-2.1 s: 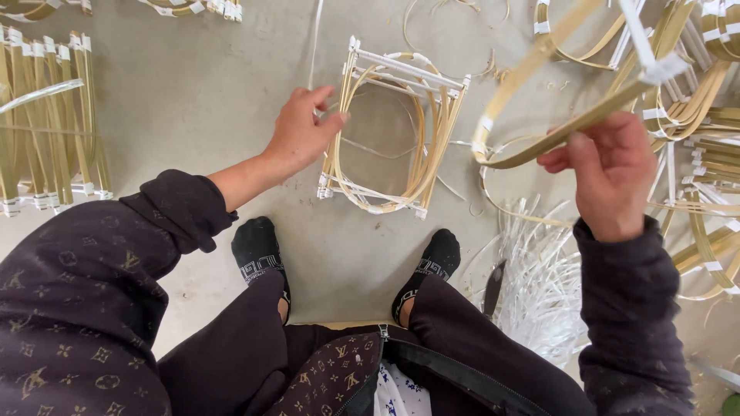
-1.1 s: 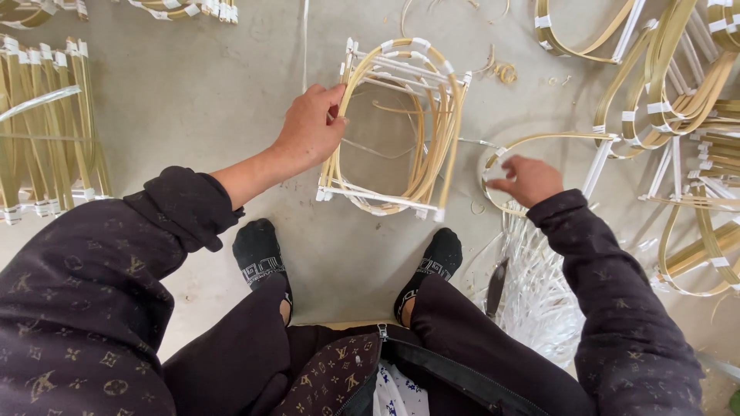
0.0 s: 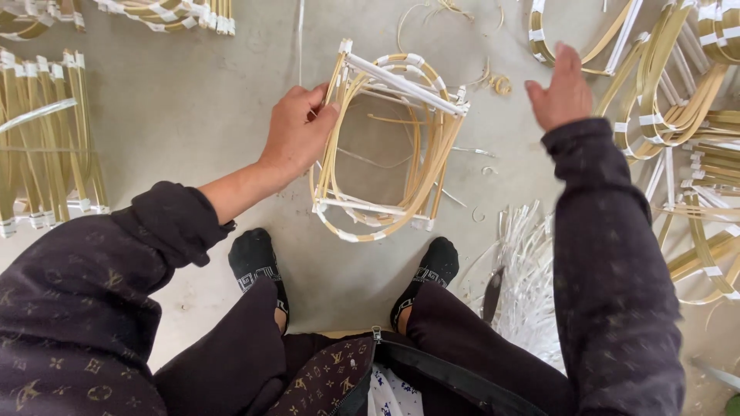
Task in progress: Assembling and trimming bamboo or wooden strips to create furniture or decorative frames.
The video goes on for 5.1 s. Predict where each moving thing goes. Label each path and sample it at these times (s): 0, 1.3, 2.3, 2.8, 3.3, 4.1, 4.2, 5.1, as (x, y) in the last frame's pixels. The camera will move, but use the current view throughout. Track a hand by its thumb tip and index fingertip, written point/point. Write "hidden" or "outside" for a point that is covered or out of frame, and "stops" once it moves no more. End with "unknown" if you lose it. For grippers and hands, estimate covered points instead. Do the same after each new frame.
U-shaped bamboo frame with white crossbar: (582, 32) (389, 131) (385, 140) hidden hidden hidden hidden hidden
U-shaped bamboo frame with white crossbar: hidden (574, 11) (487, 100) (395, 136) (402, 144) hidden hidden hidden
white plastic tie strip: (301, 52) (301, 52) (301, 52) (301, 52) (301, 52) (301, 52) (301, 52) (193, 154)
left hand: (335, 107)/(338, 85) (331, 93)/(342, 89) (321, 84)/(331, 71) (348, 103)/(323, 71) (316, 98)/(317, 84) (321, 102)/(318, 104) (316, 99)/(309, 101) (291, 113)/(299, 128)
right hand: (534, 84)/(564, 49) (484, 117)/(472, 113) (445, 213)/(441, 197) (488, 151)/(502, 112) (489, 132)/(444, 124) (440, 218)/(437, 214) (418, 230)/(412, 229) (371, 249)/(356, 225)

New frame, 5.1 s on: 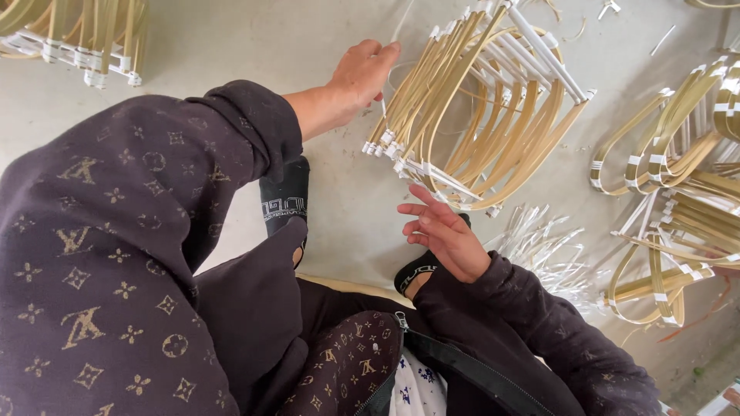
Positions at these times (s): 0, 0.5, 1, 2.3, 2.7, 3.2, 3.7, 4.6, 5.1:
white plastic tie strip: (395, 40) (399, 65) (389, 96) (456, 83) (474, 78) (472, 96) (494, 79) (444, 106) (504, 90)
left hand: (397, 44)/(388, 65) (385, 102)/(398, 90) (370, 80)/(366, 79) (435, 76)/(449, 72) (446, 93)/(457, 94) (461, 95)/(469, 91) (458, 106)/(480, 93) (424, 61)/(406, 88) (510, 55)/(472, 88)
right hand: (424, 219)/(411, 189) (481, 195)/(460, 186) (419, 121)/(423, 108) (456, 113)/(451, 97) (480, 83)/(482, 55) (458, 102)/(447, 84) (476, 83)/(471, 94) (494, 105)/(485, 122) (506, 96)/(485, 97)

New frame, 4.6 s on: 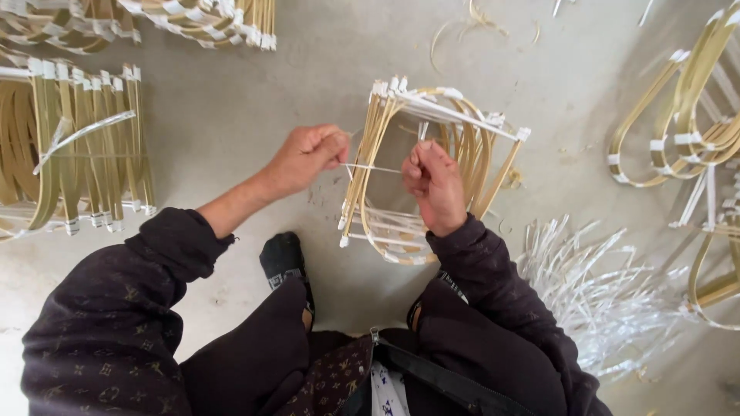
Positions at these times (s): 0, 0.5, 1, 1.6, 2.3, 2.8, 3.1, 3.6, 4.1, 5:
white plastic tie strip: (370, 168) (391, 150) (367, 154) (391, 127) (368, 134) (368, 138) (362, 138) (369, 145) (403, 122) (387, 136)
white plastic tie strip: hidden hidden hidden hidden hidden hidden hidden hidden (491, 193) (449, 170)
left hand: (344, 137)/(340, 161) (372, 129)/(370, 155) (343, 96)/(340, 122) (391, 130)/(385, 150) (361, 134)/(363, 136) (355, 142)/(352, 145) (357, 138)/(358, 135) (364, 148)/(357, 142) (396, 180)/(401, 155) (409, 157)/(425, 148)
right hand: (423, 146)/(421, 163) (416, 144)/(403, 148) (418, 127)/(416, 143) (381, 147)/(376, 133) (377, 148)/(377, 137) (378, 131)/(385, 127) (368, 146)/(367, 139) (382, 141)/(373, 145) (426, 114)/(424, 101) (464, 185)/(467, 181)

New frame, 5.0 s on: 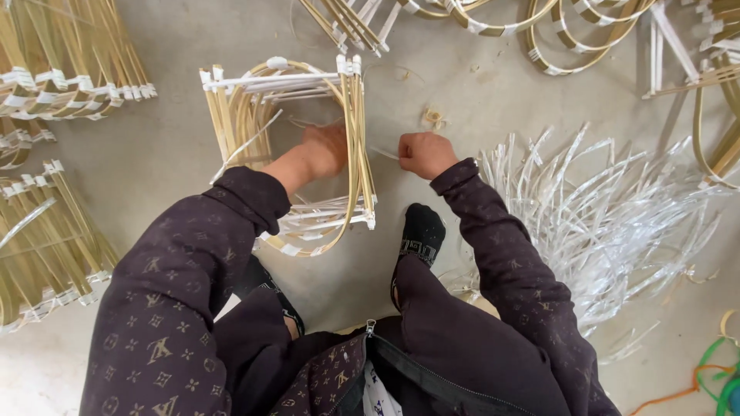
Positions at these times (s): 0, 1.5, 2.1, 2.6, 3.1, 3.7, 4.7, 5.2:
stack of U-shaped bamboo frames: (291, 153) (291, 153) (325, 148) (318, 156) (340, 177) (341, 169) (276, 200) (276, 200)
white plastic tie strip: (245, 147) (245, 147) (245, 147) (245, 147) (245, 147) (245, 147) (282, 185) (273, 185)
white plastic tie strip: (384, 153) (407, 132) (450, 113) (423, 130) (353, 138) (354, 144) hidden hidden
left hand: (336, 158)/(351, 141) (335, 169)/(332, 167) (339, 176)/(340, 177) (332, 148)/(333, 145) (349, 145)/(353, 149) (348, 150)/(348, 148) (279, 203)/(282, 188) (293, 200)/(297, 199)
right hand: (404, 162)/(406, 157) (480, 110)/(474, 103) (478, 111)/(471, 104) (441, 123)/(434, 119) (389, 158)/(385, 150) (399, 152)/(388, 148) (328, 187)/(330, 180) (348, 183)/(341, 164)

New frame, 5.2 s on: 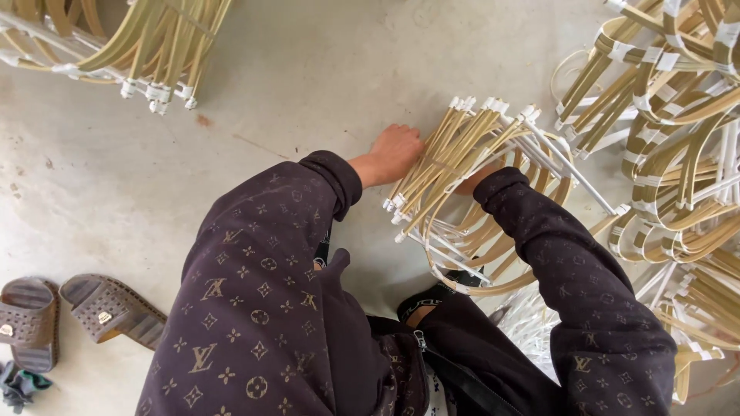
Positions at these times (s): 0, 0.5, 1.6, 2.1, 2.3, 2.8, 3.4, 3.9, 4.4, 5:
white plastic tie strip: (422, 132) (417, 124) (580, 163) stops
white plastic tie strip: hidden hidden (553, 168) (497, 178) (510, 185) (510, 177) (584, 227) (554, 222) (535, 228) (553, 202)
left hand: (409, 155)/(412, 156) (386, 113)/(384, 111) (458, 177)/(462, 168) (445, 149)/(455, 139) (446, 155)/(455, 145) (483, 174)/(472, 172) (532, 256)/(569, 236) (525, 234)/(525, 232) (541, 233)/(539, 234) (525, 237)/(534, 233)
right hand: (442, 175)/(444, 155) (443, 166)/(445, 151) (549, 168)/(546, 159) (524, 205)/(529, 205) (570, 212)/(563, 208) (545, 205)/(543, 197) (574, 250)/(586, 247) (591, 218)/(597, 200) (520, 225)/(518, 217) (550, 192)/(540, 190)

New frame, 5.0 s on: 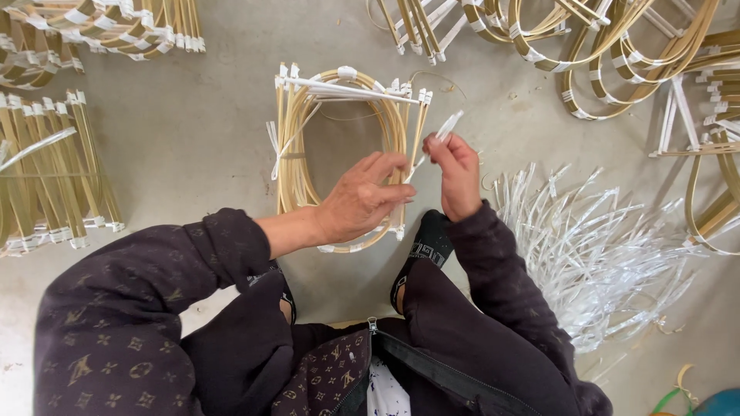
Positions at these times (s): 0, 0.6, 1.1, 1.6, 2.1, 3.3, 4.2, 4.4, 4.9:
stack of U-shaped bamboo frames: (349, 156) (355, 155) (357, 157) (357, 157) (357, 157) (357, 157) (357, 157) (357, 157) (336, 139)
white plastic tie strip: (428, 153) (445, 111) (444, 149) (432, 163) (474, 146) (429, 157) (427, 143) (444, 141) hidden
left hand: (404, 204)/(410, 195) (403, 177)/(401, 192) (410, 161)/(411, 187) (412, 168)/(391, 191) (467, 154)/(454, 159) (423, 155)/(416, 155) (414, 170)/(408, 162) (412, 152)/(416, 100) (280, 115)/(280, 87)
right hand: (434, 141)/(426, 144) (435, 120)/(426, 106) (474, 141)/(460, 145) (461, 119)/(458, 133) (450, 164)/(448, 149) (432, 159)/(426, 157) (433, 144)/(430, 134) (447, 141)/(443, 128) (482, 144)/(473, 133)

